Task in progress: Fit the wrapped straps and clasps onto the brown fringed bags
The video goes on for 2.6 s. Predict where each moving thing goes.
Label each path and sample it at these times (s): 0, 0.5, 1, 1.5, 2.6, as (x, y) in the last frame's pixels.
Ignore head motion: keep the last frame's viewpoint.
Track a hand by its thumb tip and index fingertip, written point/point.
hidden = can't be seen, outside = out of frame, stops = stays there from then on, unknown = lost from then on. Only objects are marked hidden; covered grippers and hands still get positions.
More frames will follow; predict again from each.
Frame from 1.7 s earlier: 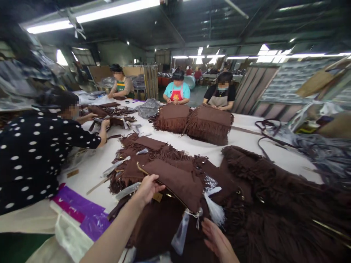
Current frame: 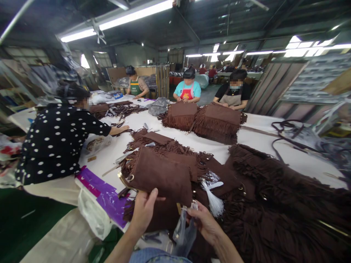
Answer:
brown fringed bag with gold zipper: (162, 176) (168, 183) (168, 183) (172, 190) (166, 182)
plastic-wrapped strap with gold clasp: (187, 235) (209, 240) (195, 241) (204, 249) (207, 240)
left hand: (159, 188)/(158, 187) (159, 181)/(158, 178) (169, 193)/(169, 190) (157, 207)/(156, 209) (204, 201)/(210, 194)
right hand: (188, 212)/(189, 205) (203, 221)/(201, 207) (181, 203)/(185, 212) (184, 213)/(188, 218) (229, 192)/(230, 201)

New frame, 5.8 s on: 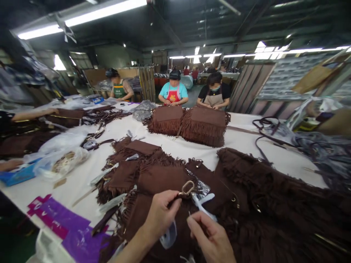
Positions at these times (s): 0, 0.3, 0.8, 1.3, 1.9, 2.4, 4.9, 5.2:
brown fringed bag with gold zipper: (145, 215) (145, 215) (145, 215) (145, 215) (161, 231) (160, 226) (163, 217) (163, 216)
plastic-wrapped strap with gold clasp: (169, 231) (169, 254) outside outside outside outside outside outside
left hand: (180, 200)/(184, 204) (173, 236)/(182, 230) outside outside (149, 245)/(154, 246) (154, 227)/(155, 229) (178, 227)/(184, 229) (177, 228)/(183, 232)
right hand: (185, 222)/(188, 238) (173, 239)/(181, 257) outside outside/(176, 262) outside (167, 262)/outside (185, 235)/(185, 239) (182, 234)/(182, 238)

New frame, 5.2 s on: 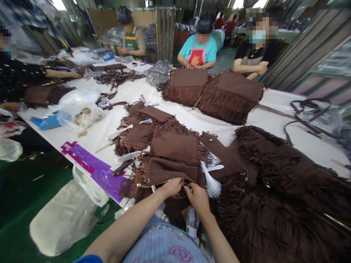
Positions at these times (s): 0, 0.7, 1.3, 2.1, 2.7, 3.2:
brown fringed bag with gold zipper: (172, 172) (172, 180) stops
plastic-wrapped strap with gold clasp: (192, 222) (180, 221) stops
left hand: (184, 182)/(188, 185) (189, 203)/(191, 200) (188, 200)/(189, 204) (183, 208)/(187, 207) (184, 205)/(186, 198) (183, 205)/(185, 201)
right hand: (187, 187)/(187, 189) (192, 186)/(190, 181) (189, 194)/(186, 193) (190, 197)/(188, 201) (188, 202)/(186, 207) (186, 204)/(185, 212)

